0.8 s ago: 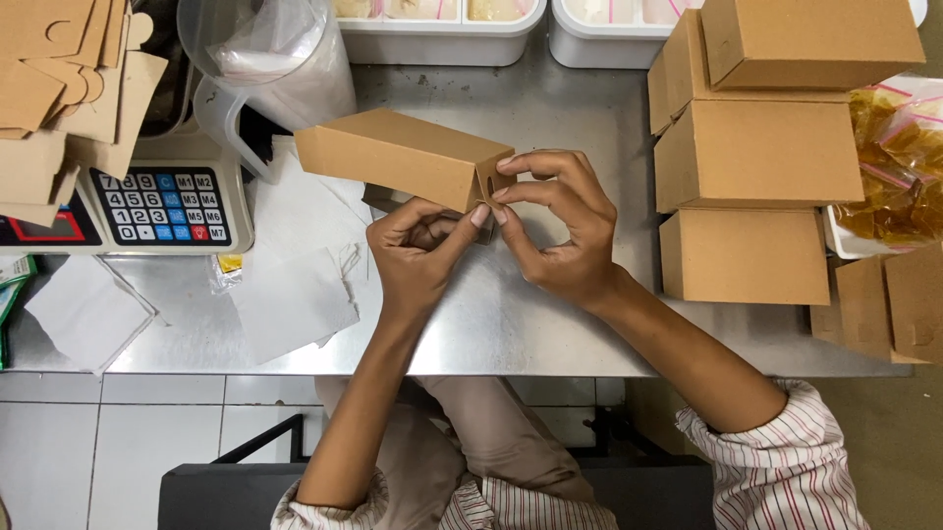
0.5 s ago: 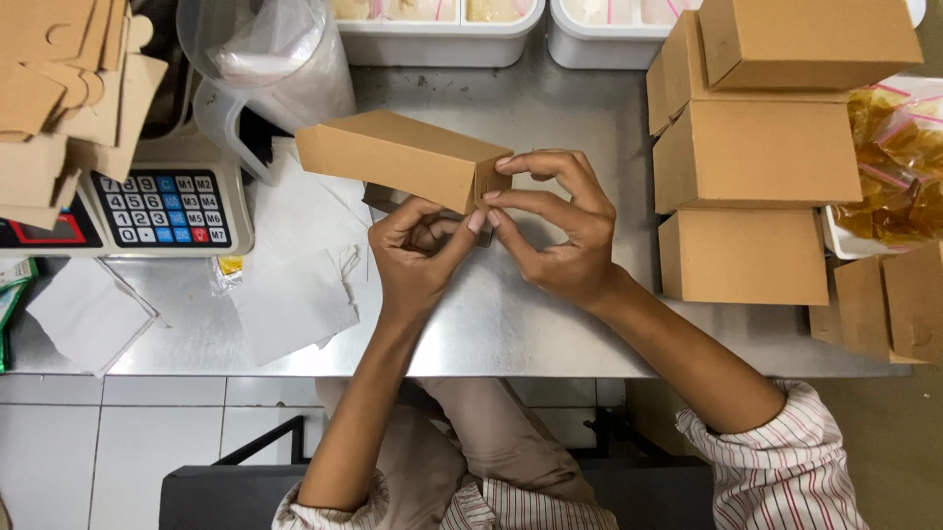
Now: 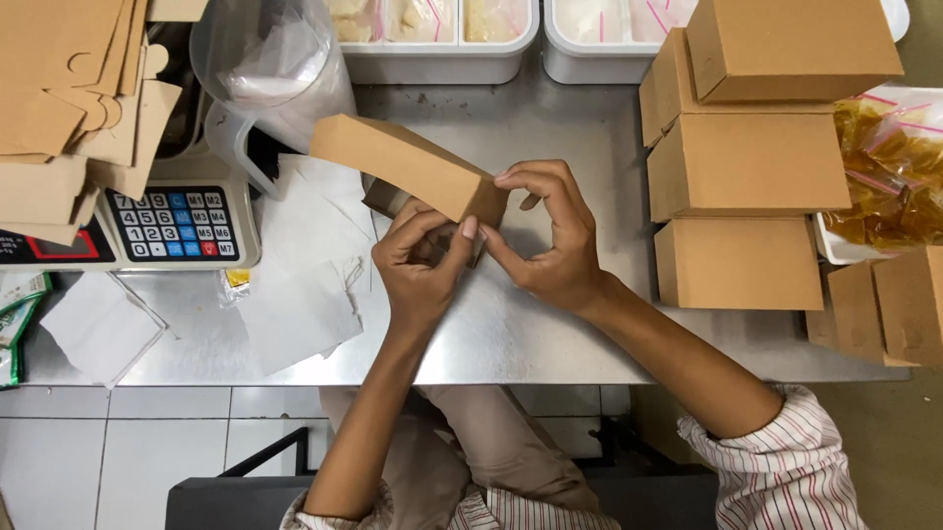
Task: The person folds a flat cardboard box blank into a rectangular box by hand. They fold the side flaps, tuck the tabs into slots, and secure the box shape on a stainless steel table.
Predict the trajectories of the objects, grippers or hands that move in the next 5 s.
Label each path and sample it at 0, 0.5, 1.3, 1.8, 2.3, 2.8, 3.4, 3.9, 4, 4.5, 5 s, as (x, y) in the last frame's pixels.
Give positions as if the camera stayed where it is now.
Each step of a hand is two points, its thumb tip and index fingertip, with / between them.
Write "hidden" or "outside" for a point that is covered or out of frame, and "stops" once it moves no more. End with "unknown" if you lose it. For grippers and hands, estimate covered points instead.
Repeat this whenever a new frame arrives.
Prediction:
brown cardboard box with hinged lid: (418, 177) (418, 177) (426, 162) (497, 173) (534, 171) (536, 178) stops
left hand: (471, 221)/(464, 215) (479, 217)/(472, 222) (379, 195)/(292, 174) (418, 211)/(414, 196) (447, 217)/(449, 204) (463, 222)/(467, 209) stops
right hand: (481, 223)/(499, 183) (482, 222)/(496, 177) (543, 169)/(533, 132) (515, 206)/(501, 191) (525, 204)/(518, 206) (499, 216)/(494, 210) (491, 220)/(492, 217) stops

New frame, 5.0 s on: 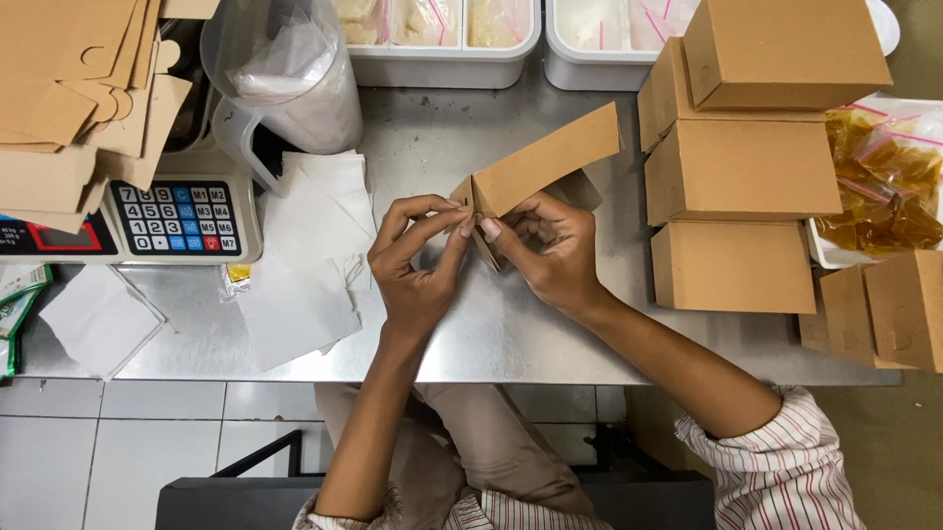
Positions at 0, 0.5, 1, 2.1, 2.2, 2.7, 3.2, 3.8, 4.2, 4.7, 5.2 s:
brown cardboard box with hinged lid: (533, 178) (535, 179) (538, 177) (540, 181) (541, 177) (542, 178) (533, 185) (495, 214) (505, 210) (523, 187) (492, 186)
left hand: (469, 216)/(468, 207) (466, 214)/(465, 204) (468, 220)/(468, 210) (467, 220)/(466, 210) (469, 222)/(468, 211) (467, 218)/(468, 208) (475, 223)/(467, 208) (414, 208)/(406, 188) (409, 198)/(403, 180) (447, 121)/(434, 132) (419, 115)/(433, 111)
right hand: (486, 222)/(490, 217) (485, 221)/(489, 217) (491, 222)/(492, 211) (484, 220)/(488, 206) (485, 219)/(489, 203) (484, 221)/(488, 210) (491, 220)/(493, 206) (465, 244)/(452, 233) (454, 283)/(446, 263) (471, 274)/(458, 279) (460, 275)/(451, 283)

